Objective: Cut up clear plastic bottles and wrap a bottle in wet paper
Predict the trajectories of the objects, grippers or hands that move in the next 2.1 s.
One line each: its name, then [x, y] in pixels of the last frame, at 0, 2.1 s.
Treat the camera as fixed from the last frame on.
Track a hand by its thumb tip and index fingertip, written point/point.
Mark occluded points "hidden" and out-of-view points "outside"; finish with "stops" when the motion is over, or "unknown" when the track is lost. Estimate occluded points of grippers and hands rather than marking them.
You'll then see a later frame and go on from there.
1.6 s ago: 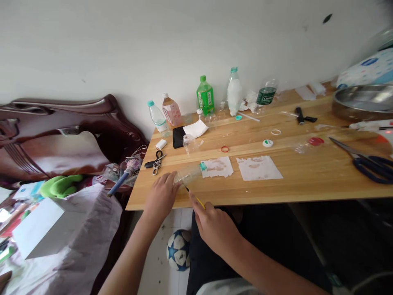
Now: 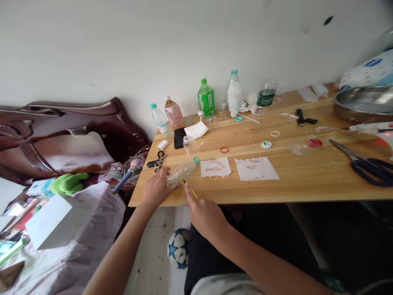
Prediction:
clear bottle top with teal cap: [189, 167] [180, 160]
ribbed clear bottle bottom: [169, 179] [115, 202]
left hand: [178, 183]/[170, 170] [94, 208]/[106, 164]
right hand: [194, 204]/[187, 185] [193, 189]/[191, 192]

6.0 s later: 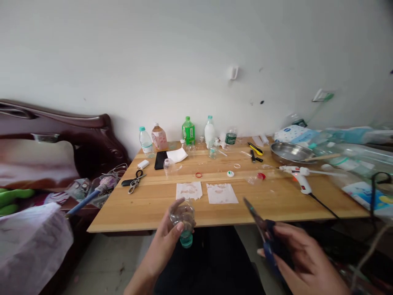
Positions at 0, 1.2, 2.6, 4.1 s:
large blue-handled scissors: hidden [275, 281] outside outside
clear bottle top with teal cap: [184, 223] [201, 241] [207, 251] [217, 275]
left hand: [179, 222]/[182, 201] [192, 242]/[191, 210] [218, 269]/[207, 224] outside/[223, 248]

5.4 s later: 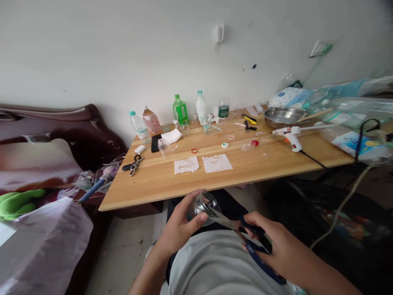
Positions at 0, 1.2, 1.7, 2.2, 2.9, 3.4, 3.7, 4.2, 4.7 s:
large blue-handled scissors: [247, 235] hidden hidden [231, 233] [232, 236] [235, 237] [251, 205] [273, 169] [268, 162]
clear bottle top with teal cap: [204, 208] [140, 172] [147, 173] [188, 200] [191, 203] [191, 203] [182, 199] [174, 191] [193, 189]
left hand: [207, 214]/[205, 192] [151, 174]/[142, 168] [154, 175]/[146, 167] [183, 215]/[188, 185] [194, 209]/[188, 191] [192, 208]/[189, 190] [176, 200]/[180, 181] [168, 188]/[162, 185] [185, 191]/[181, 191]

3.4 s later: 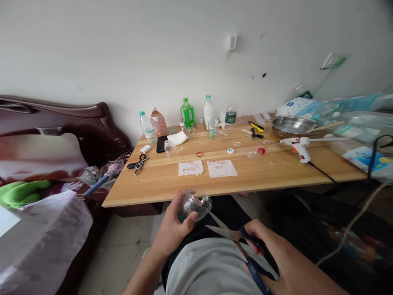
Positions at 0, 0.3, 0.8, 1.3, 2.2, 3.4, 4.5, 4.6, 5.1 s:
large blue-handled scissors: [243, 244] [258, 213] [280, 178] [277, 171] [277, 171] [276, 171] [278, 292] outside [258, 275]
clear bottle top with teal cap: [195, 206] [187, 201] [179, 192] [198, 193] [220, 196] [214, 252] [225, 256] [219, 250] [225, 266]
left hand: [197, 211]/[194, 193] [181, 201]/[185, 183] [173, 189]/[167, 185] [191, 194]/[186, 194] [212, 201]/[210, 200] [209, 229]/[209, 236] [214, 233]/[217, 232] [209, 229]/[212, 229] [211, 240]/[214, 244]
right hand: [249, 263]/[243, 241] [259, 219]/[263, 207] [286, 183]/[285, 180] [261, 183]/[259, 173] [224, 204]/[220, 184] [281, 172]/[283, 170] outside outside outside/[254, 269]

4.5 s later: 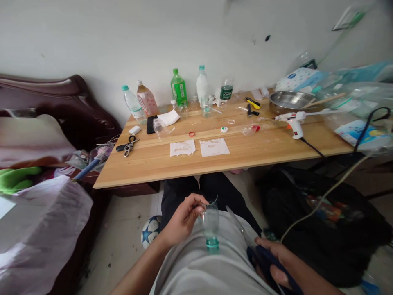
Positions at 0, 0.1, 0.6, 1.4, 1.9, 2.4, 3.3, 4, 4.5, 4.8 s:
large blue-handled scissors: [255, 250] [254, 261] [240, 238] [243, 235] [260, 191] [271, 151] [267, 147] stops
clear bottle top with teal cap: [211, 225] [206, 221] [210, 234] [214, 237] [204, 216] [185, 183] [207, 153] [202, 176] [197, 186] [196, 183]
capless clear bottle top: [161, 128] [161, 128] [161, 128] [161, 128] [161, 128] [161, 128] [157, 127] [164, 167] [166, 172] [168, 165]
left hand: [201, 207]/[205, 206] [197, 204]/[200, 204] [198, 213]/[201, 216] [211, 222]/[197, 214] [202, 209]/[196, 199] [177, 180]/[175, 180] [155, 123]/[148, 119] [156, 160]/[166, 156] [161, 167]/[172, 165] [165, 165]/[174, 161]
right hand: [258, 274]/[261, 271] [258, 282]/[264, 282] [249, 260]/[237, 233] [248, 247]/[251, 245] [251, 194]/[256, 200] [279, 150]/[275, 150] [211, 159]/[212, 150] [209, 181]/[201, 163] [195, 198]/[196, 176] [197, 195]/[192, 169]

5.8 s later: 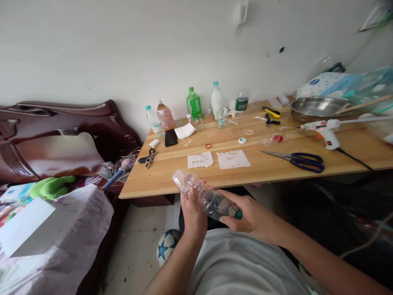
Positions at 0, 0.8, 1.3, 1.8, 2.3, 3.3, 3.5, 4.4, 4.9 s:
clear bottle top with teal cap: [222, 206] [226, 205] [226, 211] [227, 210] [225, 209] [220, 204] [222, 206] [231, 241] [238, 245]
capless clear bottle top: [190, 186] [192, 186] [191, 188] [190, 189] [189, 191] [189, 193] [192, 195] [216, 239] [219, 242]
left hand: [192, 186]/[200, 182] [197, 186]/[195, 180] [198, 191]/[193, 178] [198, 193]/[189, 175] [196, 197]/[186, 178] [192, 195]/[190, 185] [200, 208]/[200, 187] [229, 256]/[231, 222] [232, 254]/[232, 228]
right hand: [222, 217]/[210, 185] [225, 212]/[213, 196] [227, 210]/[213, 200] [229, 207]/[213, 201] [224, 207]/[214, 198] [219, 214]/[218, 189] [218, 218]/[218, 192] [229, 251]/[225, 228] [234, 259]/[230, 224]

